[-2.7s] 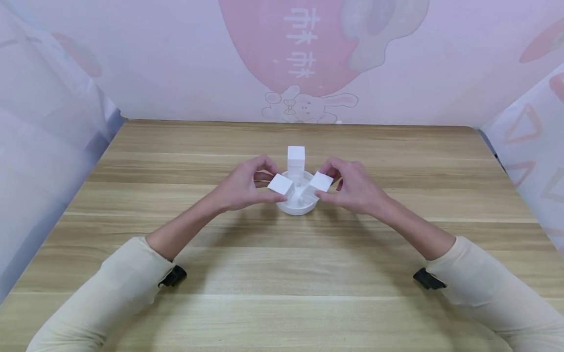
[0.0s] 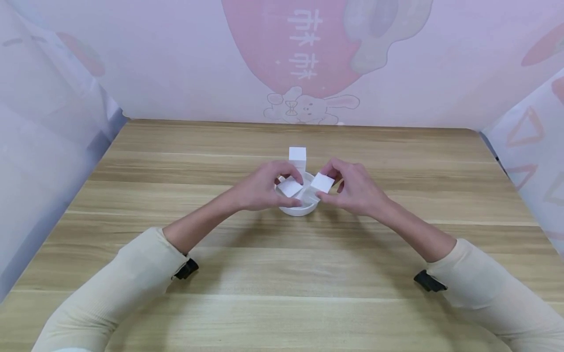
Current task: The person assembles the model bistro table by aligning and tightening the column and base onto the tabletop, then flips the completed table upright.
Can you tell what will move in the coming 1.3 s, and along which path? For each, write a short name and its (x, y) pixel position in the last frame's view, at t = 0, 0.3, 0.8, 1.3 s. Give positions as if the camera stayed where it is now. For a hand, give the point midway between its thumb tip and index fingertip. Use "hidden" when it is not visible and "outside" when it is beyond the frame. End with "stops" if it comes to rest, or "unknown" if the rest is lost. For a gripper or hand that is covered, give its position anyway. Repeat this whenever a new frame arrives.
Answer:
left hand: (290, 194) (286, 189) (276, 193) (274, 189)

